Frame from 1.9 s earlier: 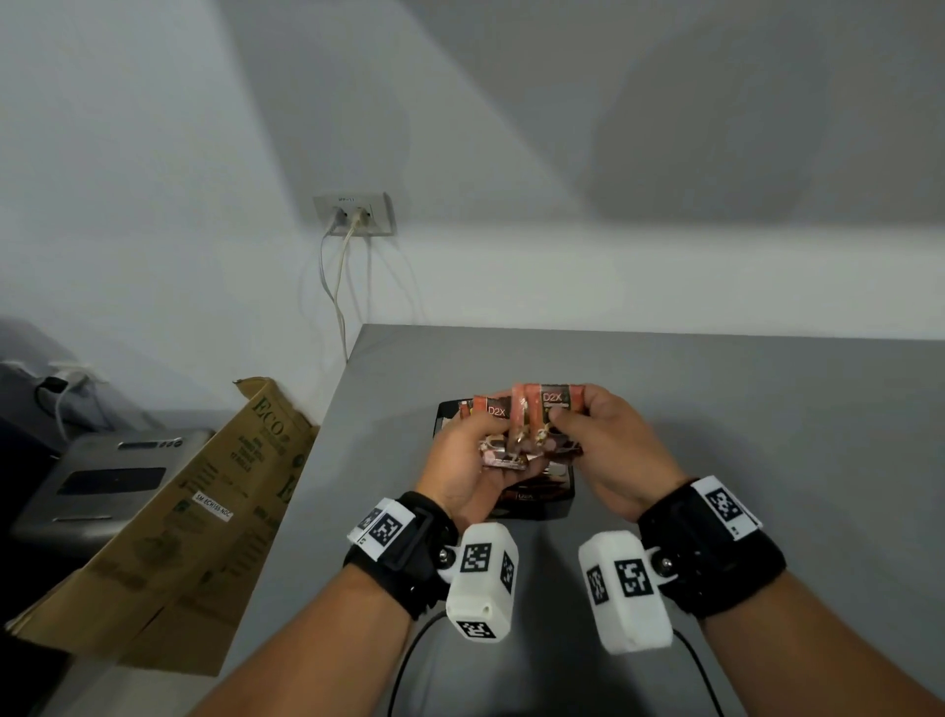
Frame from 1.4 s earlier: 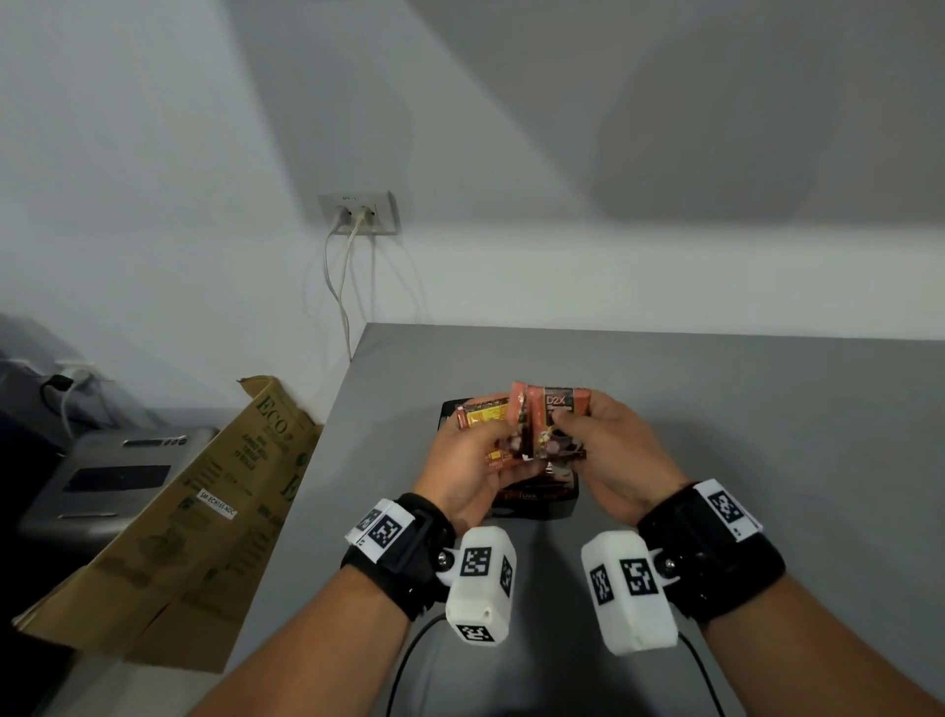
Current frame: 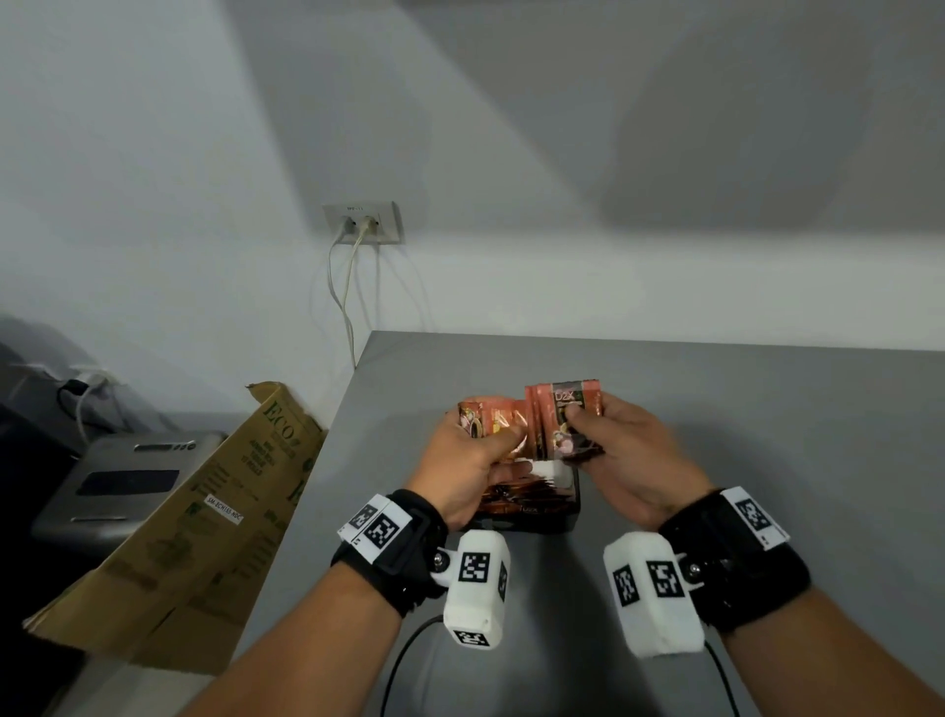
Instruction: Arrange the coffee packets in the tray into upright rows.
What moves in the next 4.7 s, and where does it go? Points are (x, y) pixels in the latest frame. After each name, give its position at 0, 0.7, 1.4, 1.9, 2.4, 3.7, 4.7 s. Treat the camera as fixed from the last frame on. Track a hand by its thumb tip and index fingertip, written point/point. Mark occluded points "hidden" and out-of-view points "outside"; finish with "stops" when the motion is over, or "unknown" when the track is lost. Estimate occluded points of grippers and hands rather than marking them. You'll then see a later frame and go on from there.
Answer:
first bunch of orange coffee packets: (495, 423) (500, 428) (527, 421) (516, 432) (508, 422) (435, 401) (470, 388)
left hand: (521, 436)/(515, 416) (511, 445)/(508, 405) (506, 413)/(521, 403) (528, 421)/(542, 410) (525, 441)/(537, 400) (451, 409)/(452, 379) (510, 417)/(497, 375)
right hand: (565, 412)/(544, 404) (552, 430)/(535, 422) (546, 430)/(538, 398) (508, 490)/(514, 369) (497, 460)/(495, 386) (558, 403)/(550, 404) (502, 383)/(491, 375)

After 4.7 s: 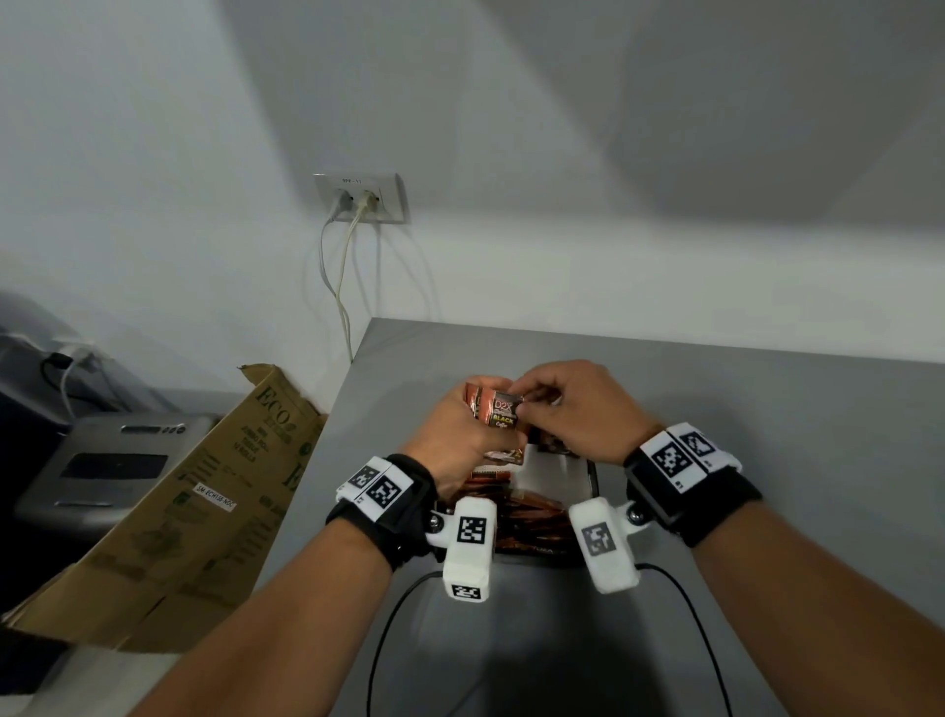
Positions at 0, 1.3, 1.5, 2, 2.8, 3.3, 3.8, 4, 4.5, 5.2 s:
first bunch of orange coffee packets: (481, 408) (418, 414) (423, 408) (416, 414) (428, 419) (423, 421) (418, 423) (425, 425) (423, 407) (387, 418)
orange coffee packet: (501, 409) (514, 427) (516, 428) (512, 428) (518, 432) (518, 432) (515, 430) (515, 429) (505, 433) hidden
orange coffee packet: hidden hidden hidden hidden hidden hidden hidden hidden (459, 406) (467, 432)
left hand: (527, 447)/(513, 392) (440, 426)/(436, 403) (445, 424)/(443, 397) (439, 425)/(436, 402) (452, 432)/(449, 407) (446, 436)/(444, 410) (442, 437)/(442, 411) (434, 448)/(443, 415) (467, 424)/(446, 392) (412, 425)/(407, 405)
right hand: (520, 405)/(507, 396) (542, 408)/(529, 401) (544, 402)/(540, 400) (521, 409)/(527, 419) (576, 422)/(562, 423) (548, 414)/(545, 401) (529, 409)/(528, 414) (529, 412)/(528, 416) (482, 391)/(467, 394) (487, 415)/(478, 419)

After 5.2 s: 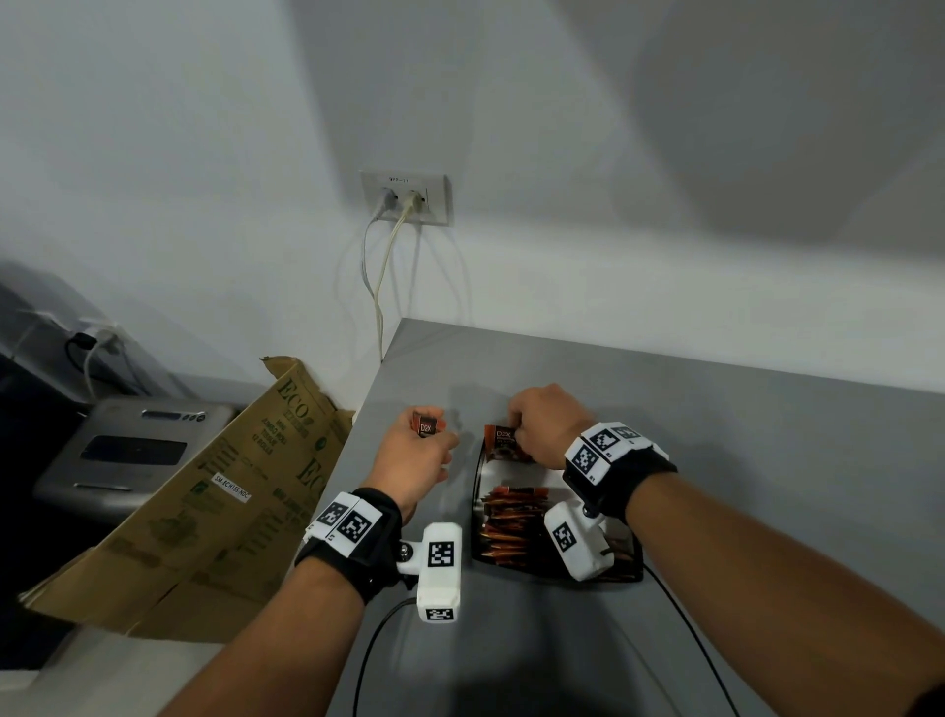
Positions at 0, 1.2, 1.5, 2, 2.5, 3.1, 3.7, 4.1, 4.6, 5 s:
first bunch of orange coffee packets: (425, 426) (430, 424) (431, 429) (460, 416) (438, 429) hidden hidden hidden hidden hidden
orange coffee packet: hidden hidden hidden (492, 423) (506, 454) stops
orange coffee packet: hidden hidden hidden hidden hidden (485, 432) (554, 454) (553, 453) hidden hidden
left hand: (450, 434)/(445, 413) (455, 431)/(447, 410) (455, 437)/(448, 415) (505, 442)/(489, 407) (459, 441)/(460, 418) (497, 460)/(486, 423) (484, 450)/(484, 438) (485, 470)/(488, 450) (494, 518)/(486, 461) (501, 518)/(486, 463)
right hand: (526, 428)/(515, 432) (530, 436)/(518, 435) (528, 435)/(517, 433) (508, 421)/(499, 410) (526, 442)/(516, 442) (516, 429)/(506, 422) (582, 443)/(568, 443) (576, 441)/(564, 436) (517, 518)/(511, 487) (509, 500)/(513, 485)

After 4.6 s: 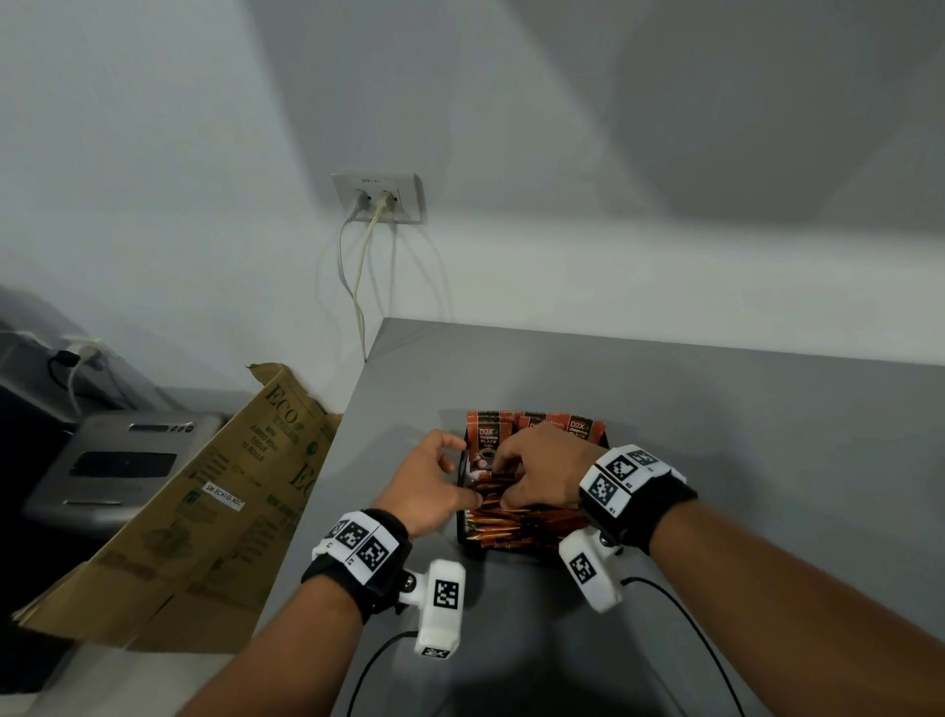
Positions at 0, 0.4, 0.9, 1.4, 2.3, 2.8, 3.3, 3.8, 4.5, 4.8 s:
second bunch of orange coffee packets: (492, 480) (484, 482) (484, 477) (481, 475) (503, 404) (525, 428) (523, 451) (517, 432) (495, 427) (503, 436)
left hand: (478, 503)/(468, 449) (485, 502)/(468, 451) (484, 486)/(465, 451) (490, 490)/(470, 456) (505, 419)/(516, 396) (551, 438)/(568, 424) (536, 403)/(556, 420) (525, 431)/(536, 402) (522, 444)/(508, 400) (541, 464)/(542, 419)
right hand: (500, 501)/(494, 472) (491, 484)/(495, 471) (494, 492)/(495, 474) (490, 483)/(487, 459) (521, 424)/(516, 408) (532, 486)/(510, 391) (584, 416)/(593, 412) (593, 435)/(605, 392) (582, 470)/(566, 460) (563, 470)/(544, 450)

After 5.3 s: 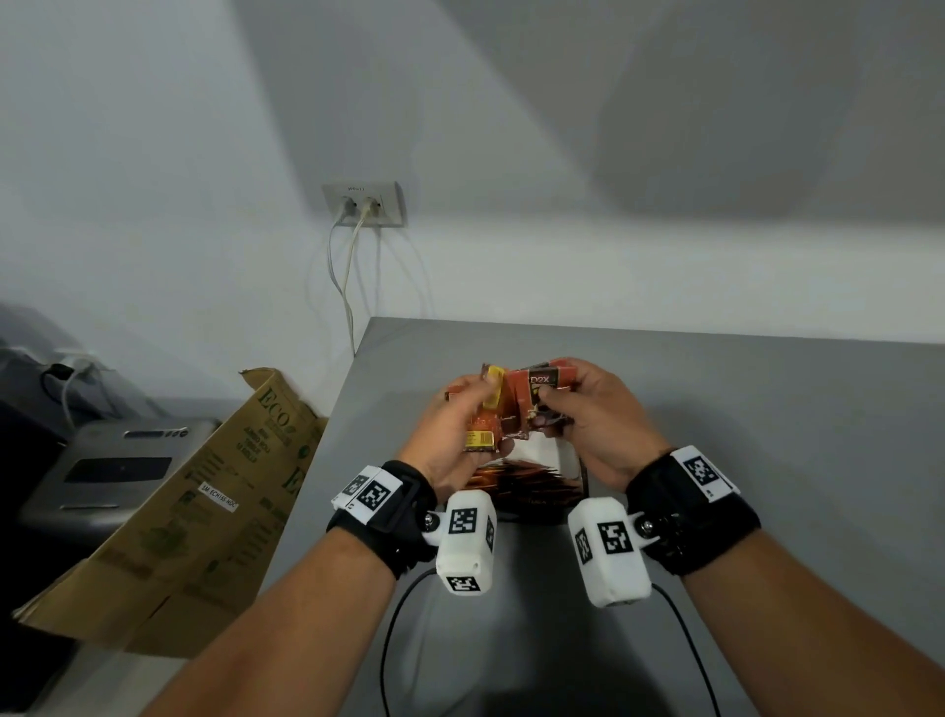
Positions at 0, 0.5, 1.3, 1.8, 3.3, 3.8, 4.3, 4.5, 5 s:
second bunch of orange coffee packets: (484, 409) (477, 404) (490, 410) (505, 415) (495, 431) (492, 424) (465, 406) stops
orange coffee packet: hidden hidden hidden hidden hidden hidden (535, 380) (552, 405) (549, 412)
left hand: (502, 383)/(510, 388) (487, 411)/(476, 373) (491, 380)/(508, 386) (512, 418)/(511, 386) (515, 428)/(518, 392) (512, 433)/(506, 385) (488, 384)/(472, 363) (474, 387)/(465, 366) (482, 401)/(473, 383)
right hand: (538, 396)/(527, 385) (572, 390)/(561, 368) (547, 391)/(523, 373) (535, 403)/(513, 389) (491, 482)/(492, 373) (515, 393)/(516, 351) (558, 372)/(552, 367) (577, 389)/(565, 390) (573, 401)/(557, 401)

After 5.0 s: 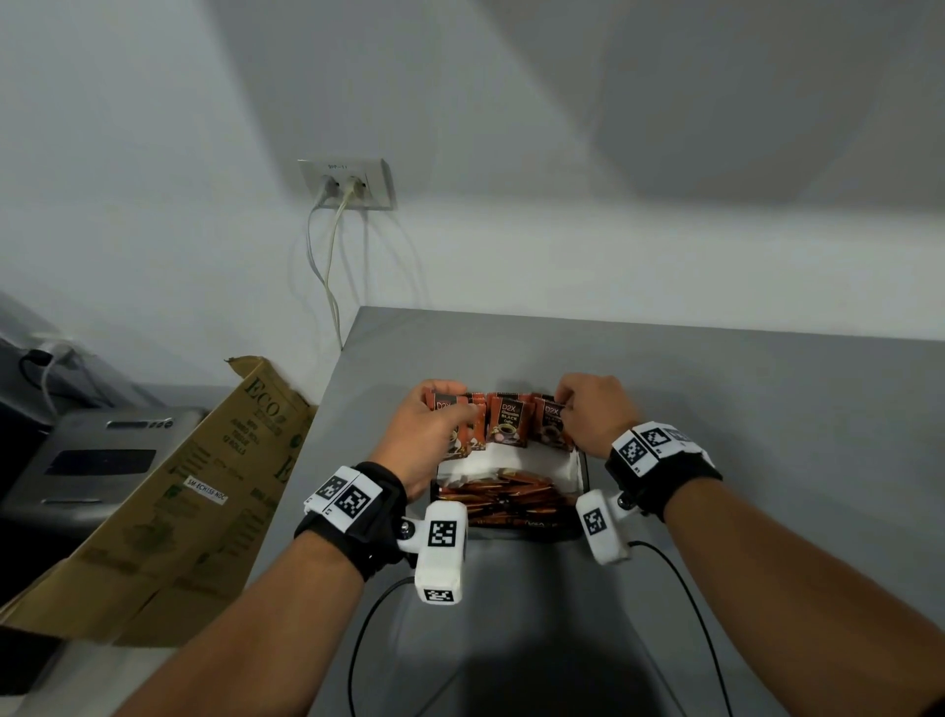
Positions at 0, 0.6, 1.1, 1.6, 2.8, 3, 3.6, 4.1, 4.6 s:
second bunch of orange coffee packets: (452, 420) (451, 423) (452, 422) (449, 425) (424, 419) (429, 420) (471, 403) (455, 420) (455, 430)
orange coffee packet: hidden hidden hidden hidden hidden hidden (513, 394) (555, 430) (548, 425)
left hand: (475, 412)/(466, 392) (475, 418)/(471, 401) (473, 418)/(468, 402) (462, 431)/(466, 405) (449, 429)/(449, 416) (454, 432)/(456, 417) (512, 415)/(493, 397) (479, 424)/(475, 414) (465, 440)/(478, 419)
right hand: (576, 408)/(559, 408) (574, 405)/(559, 404) (535, 441)/(535, 436) (534, 431)/(523, 419) (532, 420)/(522, 407) (529, 422)/(526, 404) (535, 391)/(532, 385) (581, 421)/(567, 419) (571, 418)/(570, 412)

